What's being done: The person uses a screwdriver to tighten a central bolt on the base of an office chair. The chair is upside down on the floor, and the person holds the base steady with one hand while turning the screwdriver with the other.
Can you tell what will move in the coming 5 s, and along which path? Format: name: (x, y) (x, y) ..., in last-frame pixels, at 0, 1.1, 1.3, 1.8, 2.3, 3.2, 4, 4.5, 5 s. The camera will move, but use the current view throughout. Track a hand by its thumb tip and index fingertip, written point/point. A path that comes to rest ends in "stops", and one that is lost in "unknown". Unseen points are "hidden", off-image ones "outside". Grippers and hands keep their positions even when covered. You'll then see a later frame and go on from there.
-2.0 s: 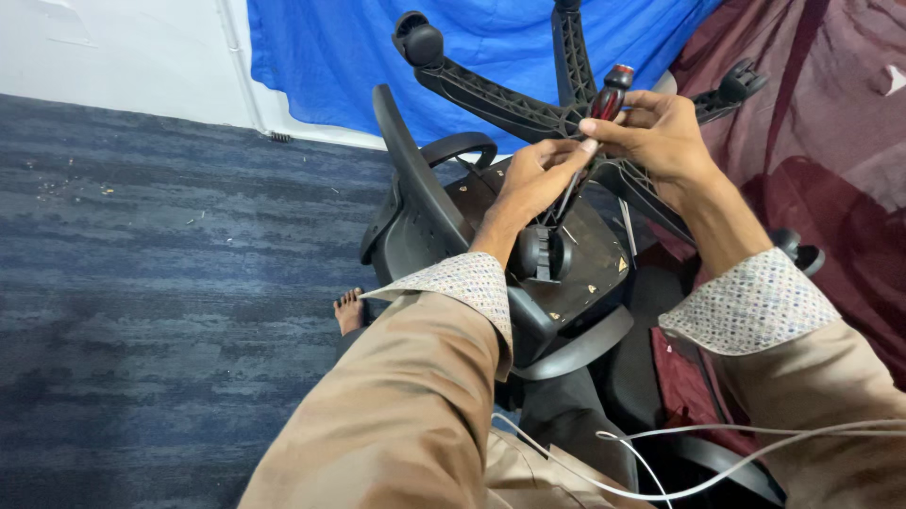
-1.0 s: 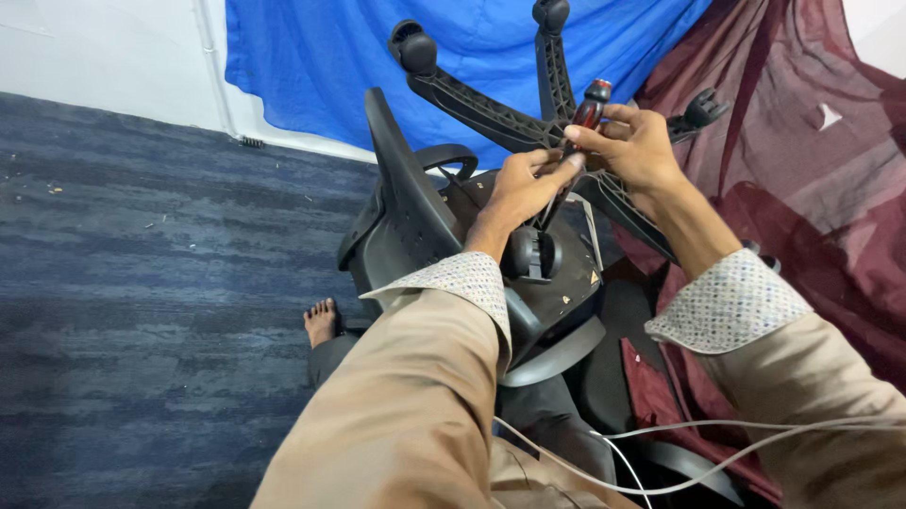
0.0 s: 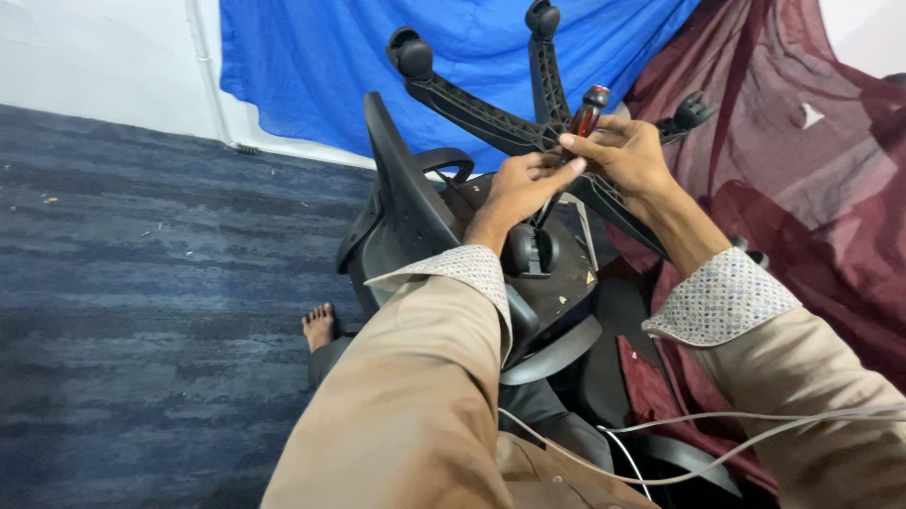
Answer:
red and black screwdriver: (576, 139) (574, 139) (563, 137) (560, 147) (573, 167) stops
left hand: (574, 168)/(567, 165) (578, 173)/(566, 171) (561, 173)/(555, 180) (563, 173)/(536, 158) (578, 198)/(560, 176) (592, 201)/(570, 178) (587, 194)/(567, 177) stops
right hand: (569, 140)/(578, 126) (557, 131)/(575, 121) (554, 129)/(558, 114) (546, 141)/(560, 117) (557, 144)/(561, 149) (583, 140)/(595, 123) (583, 145)/(586, 135) (583, 140)/(583, 139) (574, 140)/(583, 135)

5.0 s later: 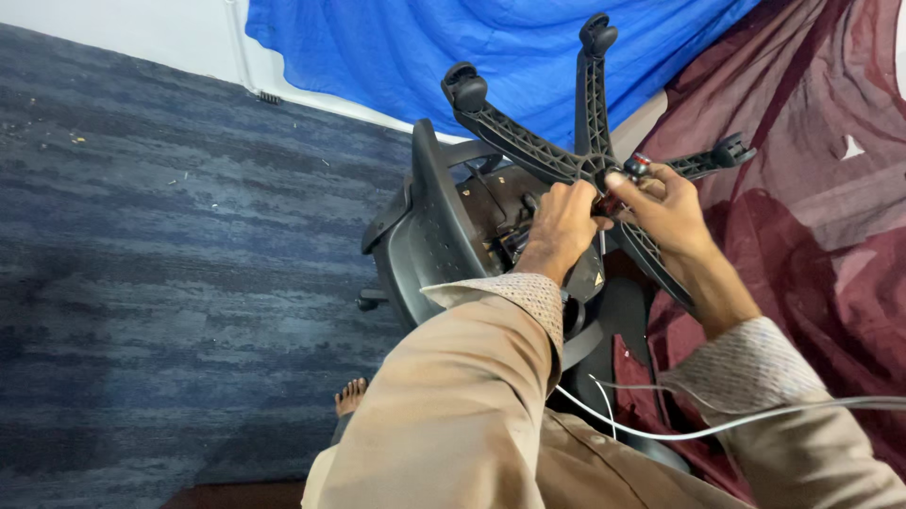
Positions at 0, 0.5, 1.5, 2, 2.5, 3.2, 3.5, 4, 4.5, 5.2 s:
red and black screwdriver: (610, 201) (610, 206) (615, 205) (642, 198) (659, 199) (616, 220) (620, 214) (629, 224) (623, 222) (617, 211)
left hand: (609, 222)/(599, 200) (614, 219)/(595, 202) (622, 230)/(589, 203) (648, 220)/(625, 194) (566, 279)/(567, 267) (597, 259)/(590, 236) (627, 230)/(610, 210) (629, 246)/(607, 232) (626, 245)/(612, 224) (625, 233)/(612, 209)
right hand: (614, 178)/(622, 169) (602, 190)/(613, 177) (609, 183)/(631, 170) (660, 175)/(679, 157) (690, 165)/(704, 157) (631, 192)/(645, 177) (629, 191)/(631, 166) (628, 192)/(636, 202) (627, 192)/(635, 198) (639, 195)/(638, 171)

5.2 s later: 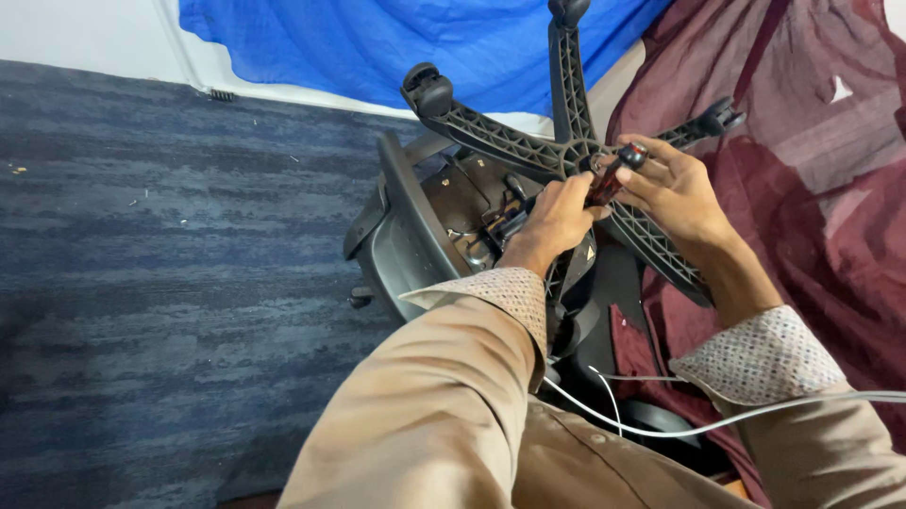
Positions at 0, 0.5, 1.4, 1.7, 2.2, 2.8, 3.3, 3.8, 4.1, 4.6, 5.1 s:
red and black screwdriver: (603, 188) (603, 185) (586, 169) (591, 184) (592, 188) (591, 184) (590, 188) (592, 190) (592, 185) (591, 175) (593, 184)
left hand: (614, 210)/(597, 184) (608, 208)/(594, 184) (591, 186)/(571, 172) (605, 209)/(577, 190) (600, 203)/(580, 181) (598, 207)/(565, 187) (604, 211)/(570, 186) (610, 219)/(580, 189) (595, 207)/(579, 189) (587, 199)/(566, 179) (596, 208)/(575, 185)
right hand: (625, 172)/(623, 143) (624, 168)/(621, 145) (596, 149)/(598, 137) (595, 163)/(602, 153) (599, 168)/(603, 150) (589, 172)/(597, 159) (593, 168)/(605, 156) (594, 171)/(606, 159) (609, 175)/(607, 154) (606, 167)/(595, 161) (600, 168)/(605, 149)

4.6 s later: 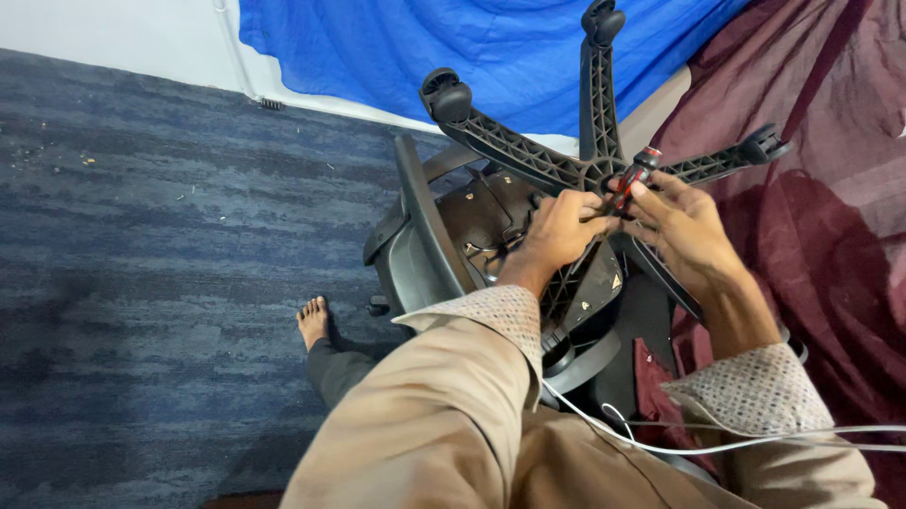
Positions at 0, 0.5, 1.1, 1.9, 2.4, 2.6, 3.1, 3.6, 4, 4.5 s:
red and black screwdriver: (623, 195) (624, 204) (620, 203) (622, 206) (617, 210) (618, 211) (618, 215) (626, 199) (625, 189) (623, 192)
black office chair with five-leg wheeled base: (549, 222) (549, 222) (549, 222) (549, 222) (549, 222) (549, 222) (553, 224) (554, 218) (545, 205) (541, 202)
left hand: (618, 219)/(598, 198) (626, 228)/(607, 204) (621, 230)/(610, 216) (625, 237)/(594, 211) (620, 242)/(593, 208) (594, 251)/(580, 207) (587, 267)/(552, 268) (592, 258)/(559, 253) (594, 240)/(556, 237) (596, 249)/(557, 246)
right hand: (638, 188)/(628, 181) (631, 188)/(639, 169) (642, 185)/(641, 160) (615, 184)/(631, 177) (617, 189)/(635, 168) (608, 188)/(633, 173) (626, 179)/(635, 160) (634, 178)/(641, 152) (631, 167)/(643, 145) (627, 169)/(642, 150)

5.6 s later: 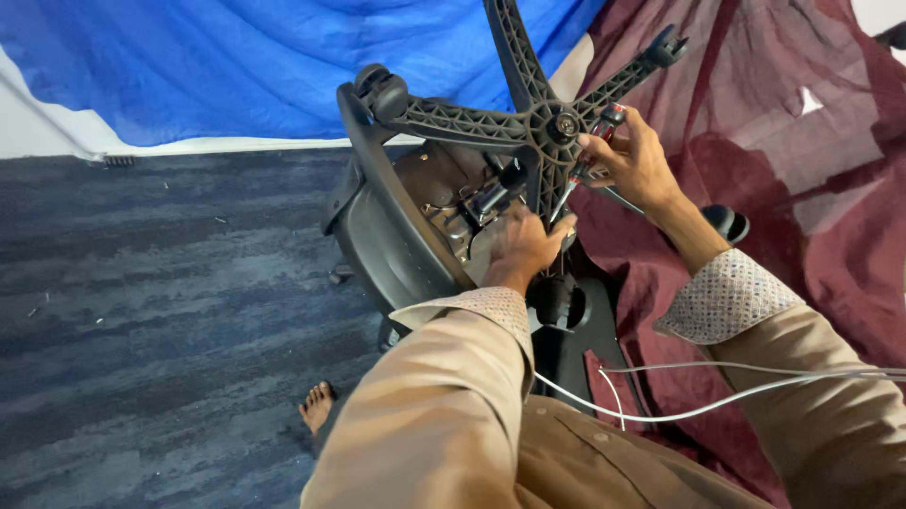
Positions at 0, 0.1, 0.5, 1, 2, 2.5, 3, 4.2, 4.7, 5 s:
red and black screwdriver: (583, 163) (582, 157) (579, 152) (588, 166) (624, 153) (599, 161) (589, 154) (595, 152) (593, 166) (584, 168)
left hand: (572, 218)/(512, 202) (583, 195)/(534, 164) (572, 176)/(557, 167) (583, 183)/(568, 166) (550, 228)/(545, 219) (604, 178)/(578, 160) (596, 174)/(573, 154) (597, 169)/(578, 139) (592, 181)/(573, 159) (590, 192)/(565, 175)
right hand: (584, 140)/(597, 114) (583, 137)/(597, 107) (600, 127)/(595, 100) (605, 147)/(603, 122) (645, 124)/(651, 108) (600, 133)/(606, 109) (587, 127)/(604, 112) (612, 135)/(616, 97) (603, 152)/(604, 115) (580, 150)/(606, 141)

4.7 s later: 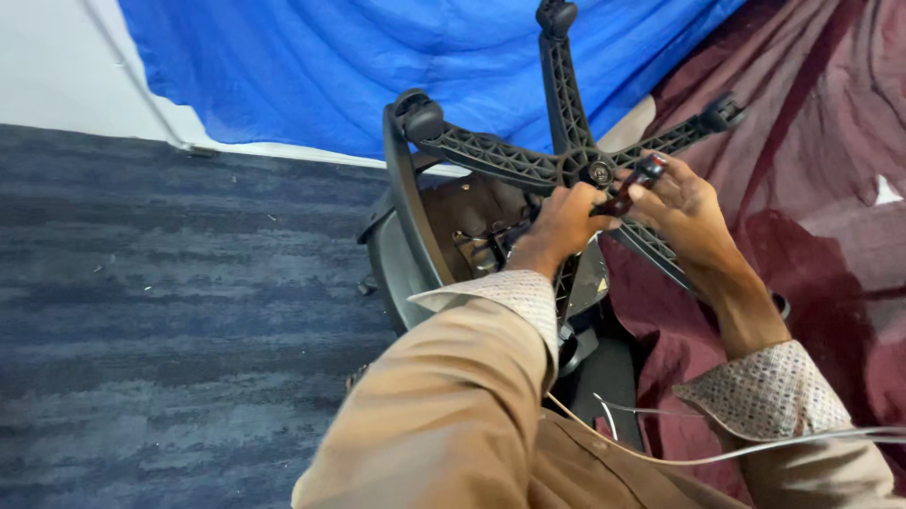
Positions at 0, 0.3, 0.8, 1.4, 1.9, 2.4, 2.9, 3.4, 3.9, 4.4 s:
left hand: (622, 222)/(606, 199) (618, 233)/(596, 214) (611, 242)/(596, 219) (614, 233)/(603, 214) (607, 229)/(597, 216) (612, 228)/(600, 219) (606, 237)/(606, 226) (607, 229)/(598, 227) (603, 231)/(598, 217) (611, 231)/(598, 218)
right hand: (632, 187)/(640, 155) (612, 187)/(641, 184) (609, 194)/(641, 191) (627, 186)/(639, 171) (629, 185)/(637, 173) (620, 180)/(628, 173) (624, 183)/(628, 181) (623, 186)/(625, 183) (608, 184)/(620, 174) (616, 181)/(622, 173)

